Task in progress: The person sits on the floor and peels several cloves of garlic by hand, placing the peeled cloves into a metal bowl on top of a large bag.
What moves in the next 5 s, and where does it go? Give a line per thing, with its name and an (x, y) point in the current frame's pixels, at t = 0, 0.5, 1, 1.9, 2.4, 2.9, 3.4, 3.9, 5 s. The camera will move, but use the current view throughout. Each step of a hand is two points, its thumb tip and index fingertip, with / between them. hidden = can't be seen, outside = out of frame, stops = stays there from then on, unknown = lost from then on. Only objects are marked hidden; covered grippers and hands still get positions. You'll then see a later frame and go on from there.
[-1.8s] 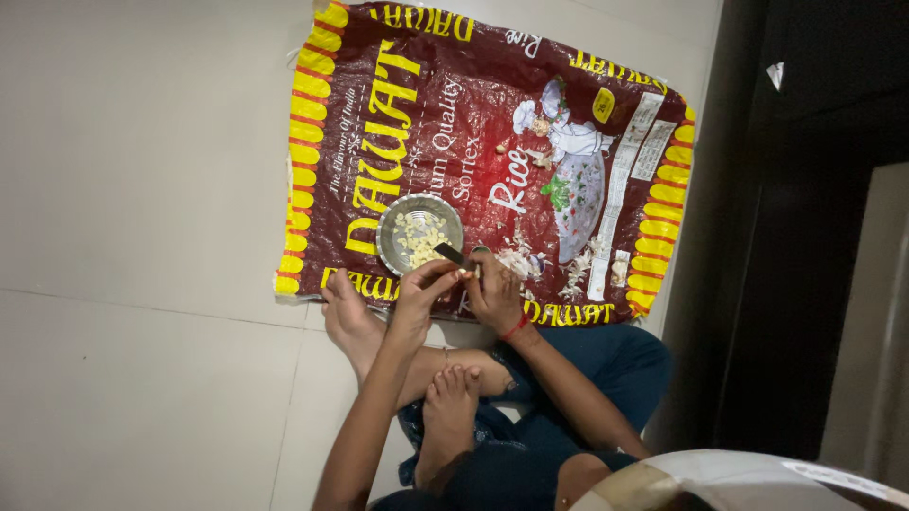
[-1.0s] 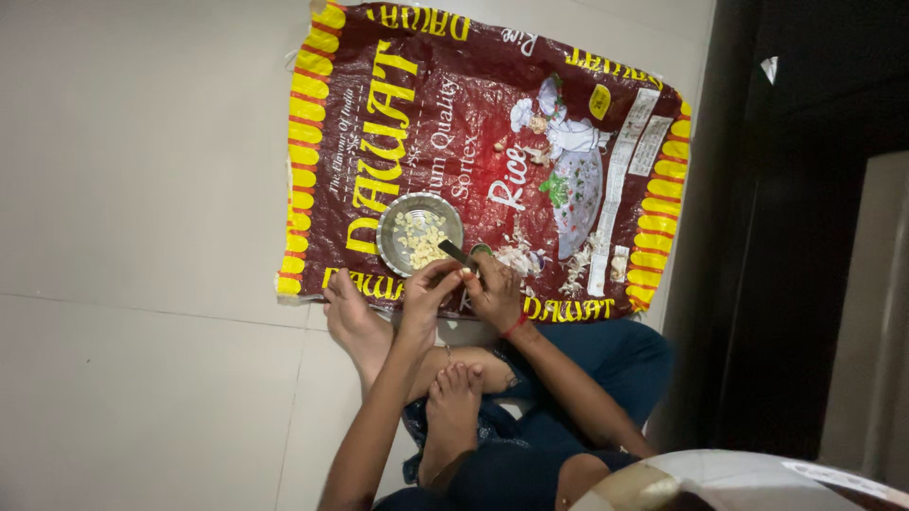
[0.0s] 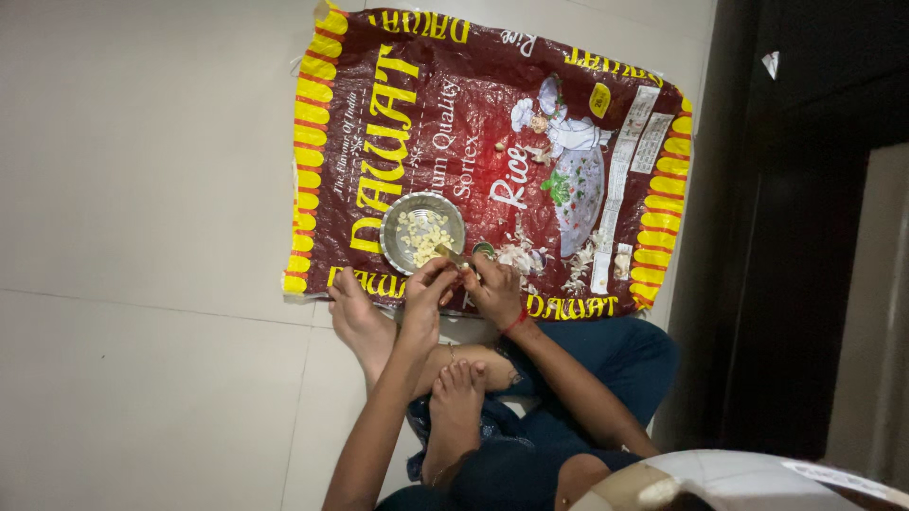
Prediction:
small kitchen knife: (459, 258) (458, 251) (458, 252) (459, 242) (455, 244) (457, 244) (452, 245) (449, 241) (439, 256)
small peeled garlic clove: (464, 267) (463, 261) (463, 262) (440, 261) hidden hidden hidden hidden (446, 269)
left hand: (453, 274)/(451, 262) (452, 271)/(457, 262) (456, 271)/(458, 264) (442, 265)/(444, 257) (418, 264)/(419, 256) (451, 309)/(448, 312) (439, 413)/(434, 399) (462, 254)/(443, 254) (441, 274)/(442, 265)
right hand: (463, 268)/(476, 272) (462, 266)/(473, 262) (467, 264)/(473, 262) (471, 259)/(477, 263) (468, 261)/(476, 252) (478, 256)/(477, 250) (468, 253)/(466, 253) (477, 265)/(469, 243) (453, 272)/(460, 254)

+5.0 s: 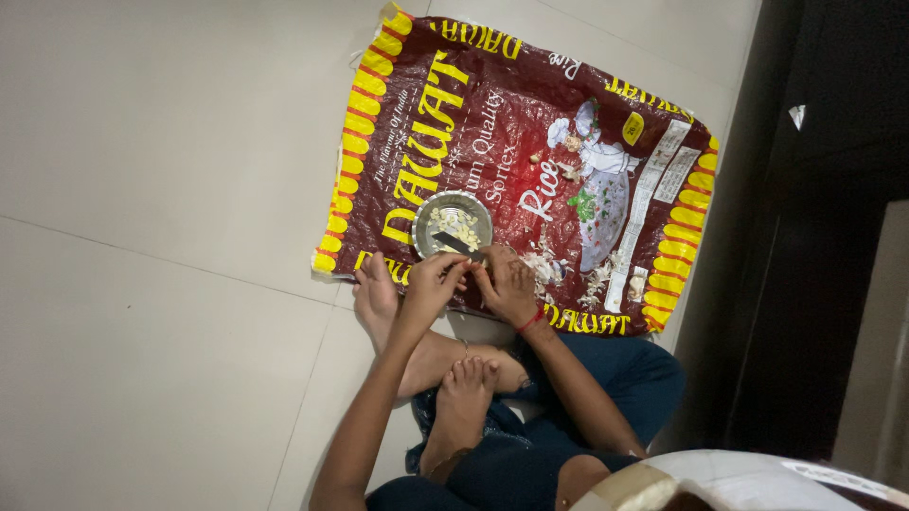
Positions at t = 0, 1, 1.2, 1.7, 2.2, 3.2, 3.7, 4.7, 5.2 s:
small kitchen knife: (463, 248) (467, 248) (468, 247) (465, 248) (467, 248) (464, 249) (471, 261) (619, 240) (697, 230)
left hand: (463, 265)/(465, 258) (467, 263)/(466, 256) (468, 266)/(468, 256) (469, 268)/(469, 258) (472, 270)/(469, 260) (467, 267)/(463, 259) (462, 269)/(457, 260) (452, 283)/(457, 267) (479, 294)/(487, 278)
right hand: (475, 265)/(483, 249) (478, 264)/(484, 256) (478, 264)/(485, 253) (477, 268)/(484, 256) (479, 269)/(484, 259) (480, 267)/(479, 274) (482, 259)/(480, 283) (495, 245)/(487, 275) (691, 238)/(647, 253)

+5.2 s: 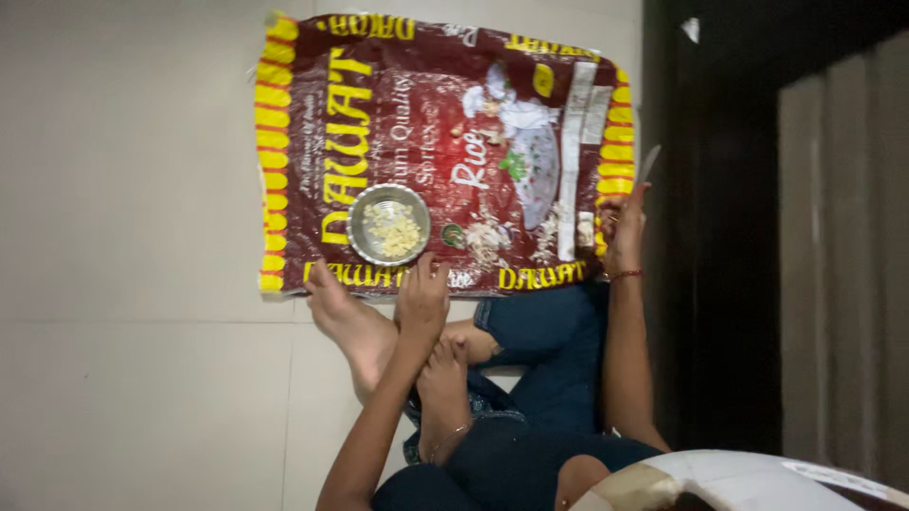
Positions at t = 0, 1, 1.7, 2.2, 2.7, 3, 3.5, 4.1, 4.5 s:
small kitchen knife: (642, 176) hidden (641, 230) (623, 234) (610, 247) stops
large garlic clove with papery skin: (585, 229) (645, 225) (645, 239) (638, 242) (630, 243) (628, 243) (623, 240) stops
left hand: (439, 280)/(443, 263) (602, 250)/(592, 255) (603, 258)/(597, 229) (594, 248)/(598, 236) (588, 246)/(589, 243) (587, 245)/(589, 245) (571, 234)/(574, 228) (577, 238)/(581, 235) (585, 245)/(584, 235)
right hand: (638, 186)/(599, 207) (611, 230)/(624, 223) (610, 252)/(608, 232) (598, 252)/(604, 245) (592, 248)/(591, 242) stops

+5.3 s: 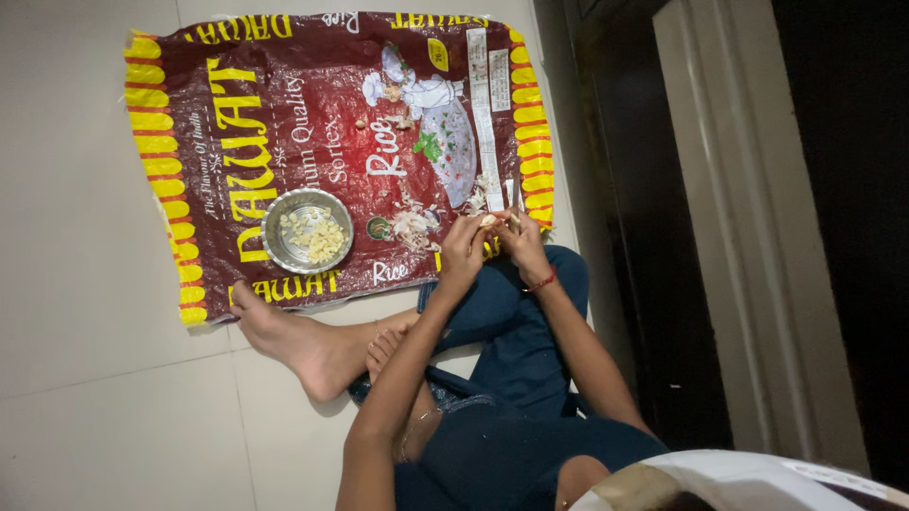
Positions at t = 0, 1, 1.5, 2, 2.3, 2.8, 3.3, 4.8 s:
left hand: (482, 231)/(486, 215) (471, 222)/(470, 215) (473, 223)/(469, 220) (466, 221)/(461, 218) (468, 224)/(458, 220) (472, 222)/(467, 215) (472, 226)/(464, 220) (466, 222)/(464, 212)

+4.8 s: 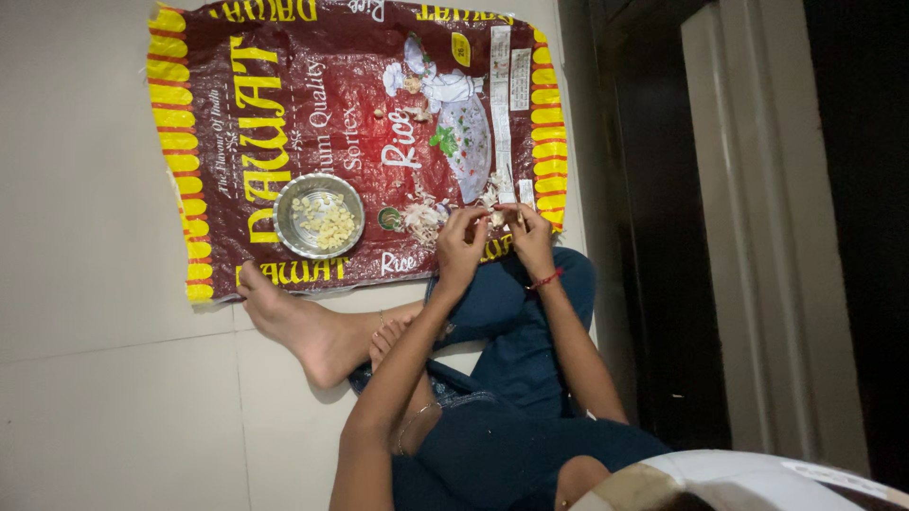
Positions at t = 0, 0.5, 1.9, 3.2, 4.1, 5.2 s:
small kitchen knife: (518, 210) (519, 212) (521, 216) (520, 215) (503, 209) (498, 206)

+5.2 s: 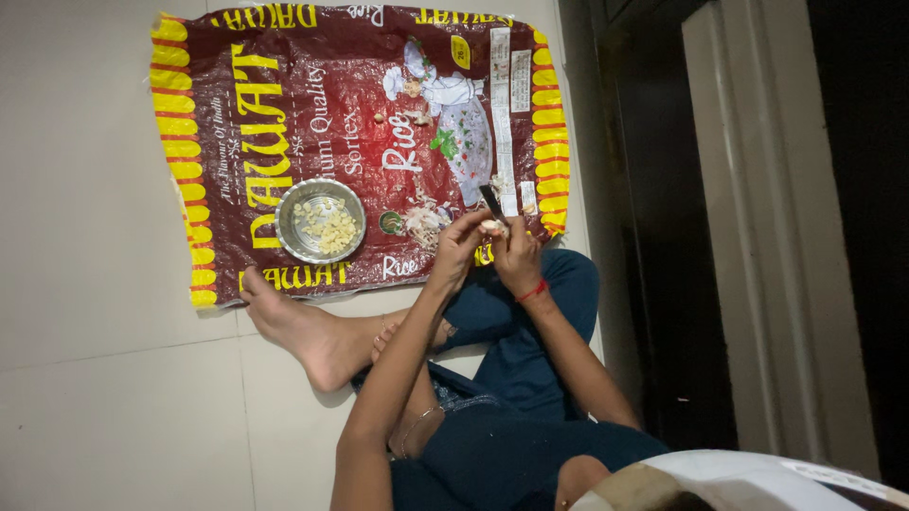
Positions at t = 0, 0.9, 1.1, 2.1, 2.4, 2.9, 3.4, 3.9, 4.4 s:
large garlic clove with papery skin: (493, 227) (511, 253) stops
left hand: (483, 228)/(489, 214) (504, 258)/(508, 243) (507, 261)/(510, 244) (510, 266)/(511, 248) (510, 267)/(511, 248) (510, 267)/(511, 248) (509, 264)/(509, 247) stops
right hand: (493, 228)/(502, 225) (511, 259)/(510, 241) (510, 260)/(512, 240) (511, 270)/(513, 244) (511, 272)/(511, 246) (513, 270)/(512, 247) (511, 268)/(511, 242) (510, 261)/(508, 239) (513, 262)/(506, 235)

